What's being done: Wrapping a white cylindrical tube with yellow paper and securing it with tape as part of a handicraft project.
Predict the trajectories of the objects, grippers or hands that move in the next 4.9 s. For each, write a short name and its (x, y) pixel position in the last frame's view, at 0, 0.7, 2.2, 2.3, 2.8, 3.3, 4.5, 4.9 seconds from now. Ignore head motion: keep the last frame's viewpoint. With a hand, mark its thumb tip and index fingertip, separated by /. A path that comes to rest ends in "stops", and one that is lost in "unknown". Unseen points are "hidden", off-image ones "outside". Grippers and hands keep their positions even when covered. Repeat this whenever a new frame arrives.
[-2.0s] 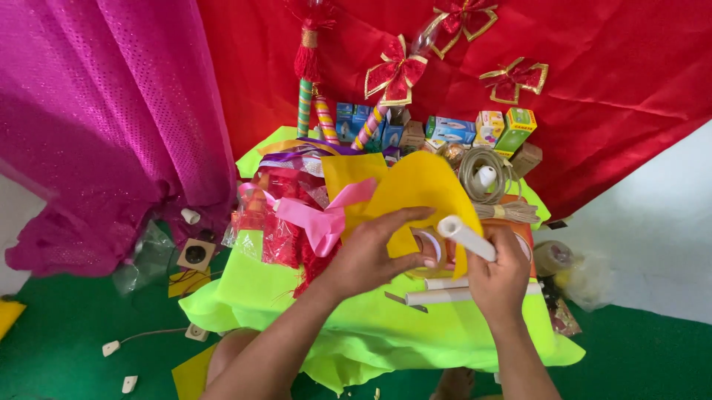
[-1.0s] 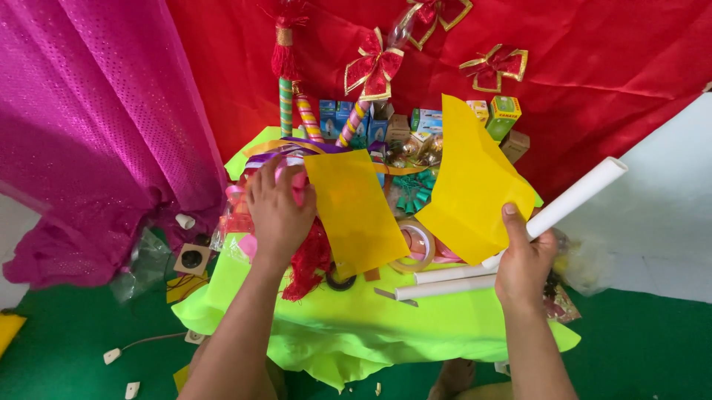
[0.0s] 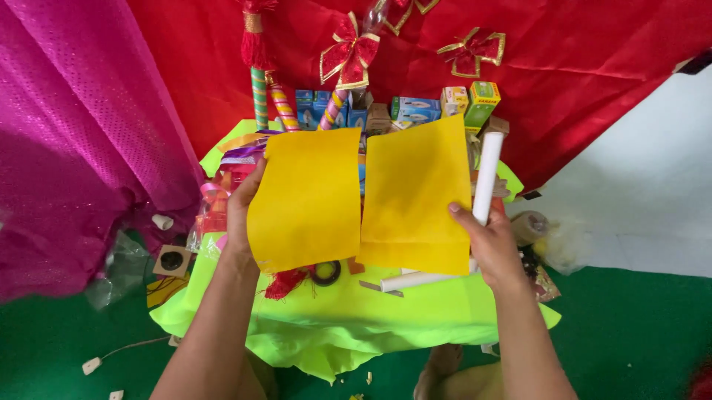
white cylindrical tube: (484, 194) (524, 185) (321, 201) (321, 200) (339, 197) (343, 200) (350, 198) (353, 198)
yellow paper sheet: (308, 200) (333, 199) (345, 181) (346, 182) (357, 185) (356, 184) (362, 184) (364, 184)
left hand: (261, 168)/(280, 164) (286, 162)/(282, 152) (300, 174)/(297, 158) (303, 173)/(297, 157) (312, 180)/(312, 165) (309, 180)/(310, 167) (323, 186)/(314, 169) (322, 183)/(317, 171)
right hand: (453, 208)/(460, 204) (523, 193)/(507, 180) (385, 226)/(392, 237) (371, 227)/(382, 238) (399, 231)/(402, 215) (402, 230)/(406, 211) (407, 223)/(410, 211) (415, 225)/(421, 202)

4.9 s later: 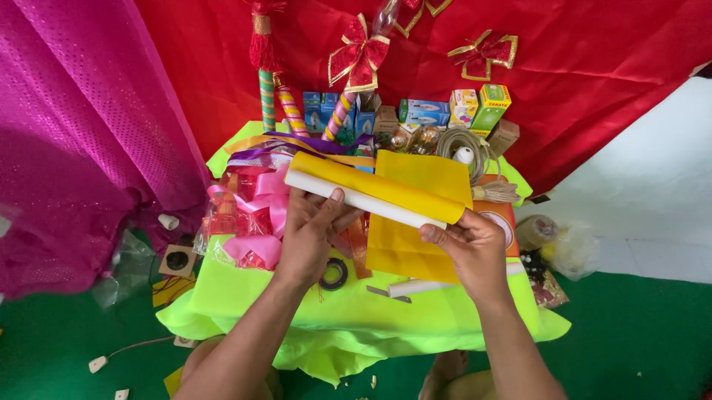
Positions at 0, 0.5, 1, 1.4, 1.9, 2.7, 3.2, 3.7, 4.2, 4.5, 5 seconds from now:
white cylindrical tube: (365, 202) (365, 202) (361, 203) (355, 199) (359, 201) (359, 205) (357, 208) (370, 203) (359, 207) (343, 205) (345, 208)
yellow paper sheet: (376, 188) (376, 186) (370, 186) (368, 182) (372, 185) (361, 188) (358, 191) (364, 184) (353, 177) (342, 181) (345, 186)
left hand: (334, 187)/(329, 175) (338, 191)/(327, 172) (337, 195)/(327, 173) (331, 191)/(322, 168) (328, 190)/(325, 171) (330, 190)/(326, 179) (334, 191)/(329, 181) (340, 202)/(334, 172) (341, 196)/(334, 173) (321, 186)/(316, 168) (321, 184)/(319, 170)
right hand: (428, 230)/(434, 207) (429, 229)/(433, 207) (436, 224)/(428, 224) (426, 224)/(422, 226) (430, 225)/(427, 224) (393, 233)/(401, 219) (399, 233)/(399, 227) (402, 239)/(410, 224) (390, 256)/(397, 233) (451, 211)/(467, 204) (454, 204)/(461, 191)

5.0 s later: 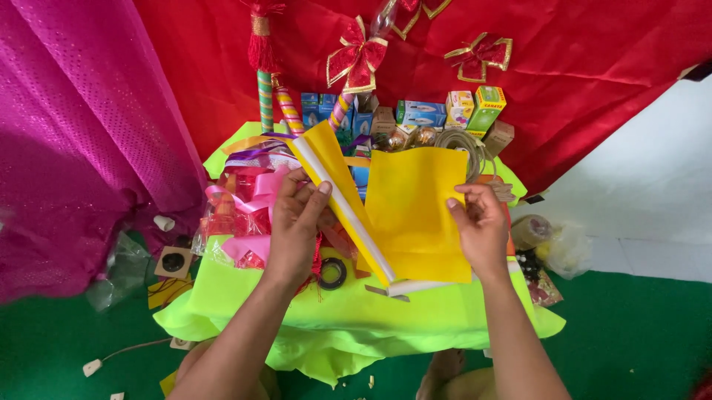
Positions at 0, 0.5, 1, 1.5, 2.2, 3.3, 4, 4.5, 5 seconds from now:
white cylindrical tube: (343, 208) (356, 238) (372, 268) (356, 252) (345, 239) (345, 239) (355, 268) (383, 291) (370, 220)
yellow paper sheet: (417, 214) (433, 204) (445, 243) (464, 199) (468, 213) (475, 194) (443, 217) (379, 221) (318, 200)
yellow paper sheet: (343, 187) (374, 232) (400, 259) (384, 245) (370, 235) (367, 235) (376, 266) (399, 291) (391, 195)
left hand: (319, 185)/(317, 170) (342, 198)/(349, 179) (369, 234)/(375, 190) (348, 214)/(352, 176) (333, 199)/(339, 166) (333, 200)/(336, 168) (353, 231)/(361, 186) (390, 275)/(399, 219) (358, 209)/(352, 183)
right hand: (450, 204)/(457, 191) (462, 205)/(466, 190) (452, 228)/(462, 215) (492, 202)/(504, 182) (509, 209)/(516, 198) (504, 199)/(509, 184) (475, 207)/(463, 200) (430, 230)/(432, 231) (397, 245)/(411, 230)

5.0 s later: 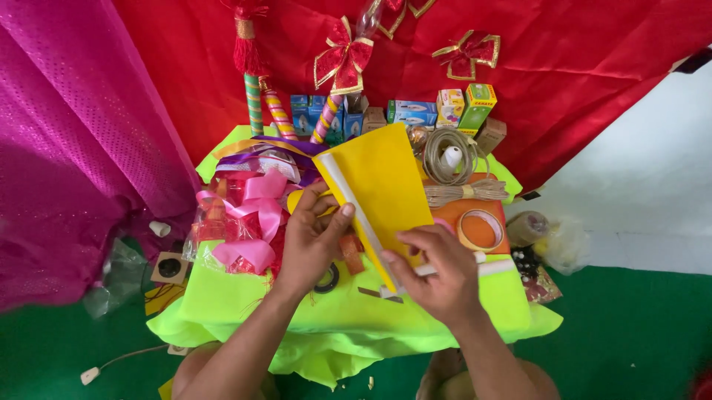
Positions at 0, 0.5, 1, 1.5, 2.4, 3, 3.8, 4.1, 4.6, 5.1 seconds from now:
white cylindrical tube: (360, 220) (367, 214) (395, 200) (468, 168) (433, 181) (375, 208) (359, 219) (348, 206) (340, 194) (364, 185)
yellow paper sheet: (300, 201) (312, 204) (206, 152) (148, 245) hidden hidden hidden hidden hidden hidden
yellow paper sheet: (380, 194) (399, 194) (351, 195) (415, 180) (398, 203) (364, 194) (356, 196) (338, 185) (324, 179) (353, 184)
left hand: (348, 209)/(341, 183) (371, 230)/(363, 197) (175, 176)/(160, 194) (138, 253)/(137, 234) (351, 239)/(354, 240) (360, 211)/(373, 201) (327, 195)/(326, 171) (283, 178)/(282, 161) (268, 178)/(266, 161) (285, 178)/(290, 155)
right hand: (386, 244)/(399, 228) (368, 253)/(385, 238) (391, 235)/(409, 225) (445, 207)/(456, 202) (422, 211)/(433, 208) (374, 242)/(390, 234) (372, 249)/(383, 234) (414, 214)/(413, 206) (406, 221)/(407, 198) (434, 204)/(435, 186)

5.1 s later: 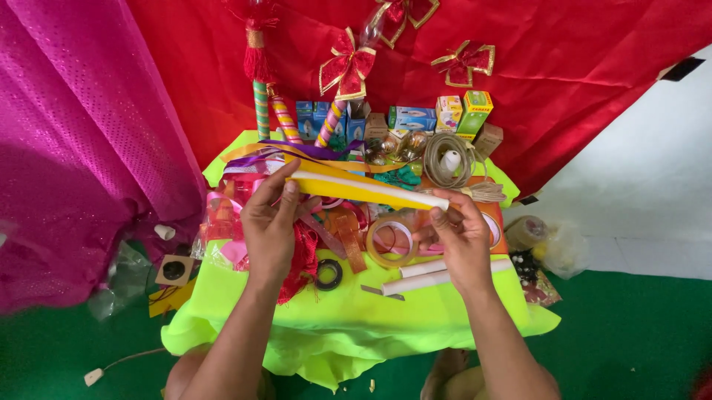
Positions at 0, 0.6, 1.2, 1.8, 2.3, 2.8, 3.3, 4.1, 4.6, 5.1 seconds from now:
white cylindrical tube: (367, 190) (384, 195) (380, 202) (377, 196) (360, 205) (350, 199) (348, 204) (340, 200) (354, 211) (361, 211)
yellow paper sheet: (356, 189) (376, 194) (362, 194) (363, 198) (341, 205) (334, 184) (335, 182) (329, 182) (357, 188) (364, 190)
left hand: (292, 182)/(296, 160) (329, 214)/(317, 180) (306, 192)/(307, 177) (304, 185)/(314, 194) (355, 213)/(362, 210) (335, 204)/(342, 197) (330, 206)/(335, 195) (320, 201)/(323, 192) (339, 209)/(340, 199) (324, 200)/(329, 191)
right hand: (435, 209)/(435, 191) (456, 203)/(450, 192) (447, 211)/(443, 196) (441, 211)/(442, 195) (425, 219)/(425, 203) (416, 225)/(416, 208) (415, 226)/(414, 210) (412, 233)/(409, 214) (405, 237)/(397, 232) (407, 234)/(403, 235)

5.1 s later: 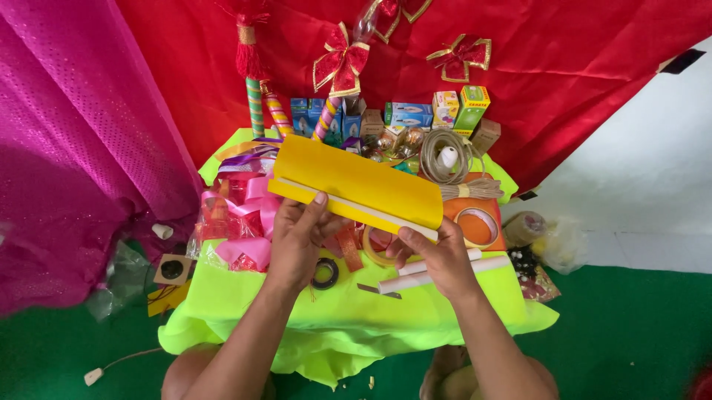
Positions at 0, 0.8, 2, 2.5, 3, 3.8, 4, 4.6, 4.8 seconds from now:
white cylindrical tube: (356, 208) (356, 212) (330, 200) (327, 200) (345, 211) (353, 218) (353, 220) (338, 209) (339, 210)
yellow paper sheet: (358, 187) (362, 189) (336, 186) (331, 186) (359, 193) (364, 198) (364, 198) (354, 204) (358, 204)
left hand: (318, 197)/(324, 188) (299, 190)/(322, 188) (318, 192)/(322, 180) (316, 192)/(316, 179) (333, 203)/(334, 193) (309, 189)/(305, 178) (311, 185)/(306, 171) (326, 202)/(340, 187) (321, 207)/(333, 191)
right hand: (403, 231)/(398, 231) (402, 228)/(392, 237) (394, 227)/(386, 234) (391, 232)/(387, 233) (385, 238)/(380, 235) (390, 241)/(384, 234) (389, 242)/(384, 233) (375, 242)/(370, 237) (373, 248)/(365, 243)

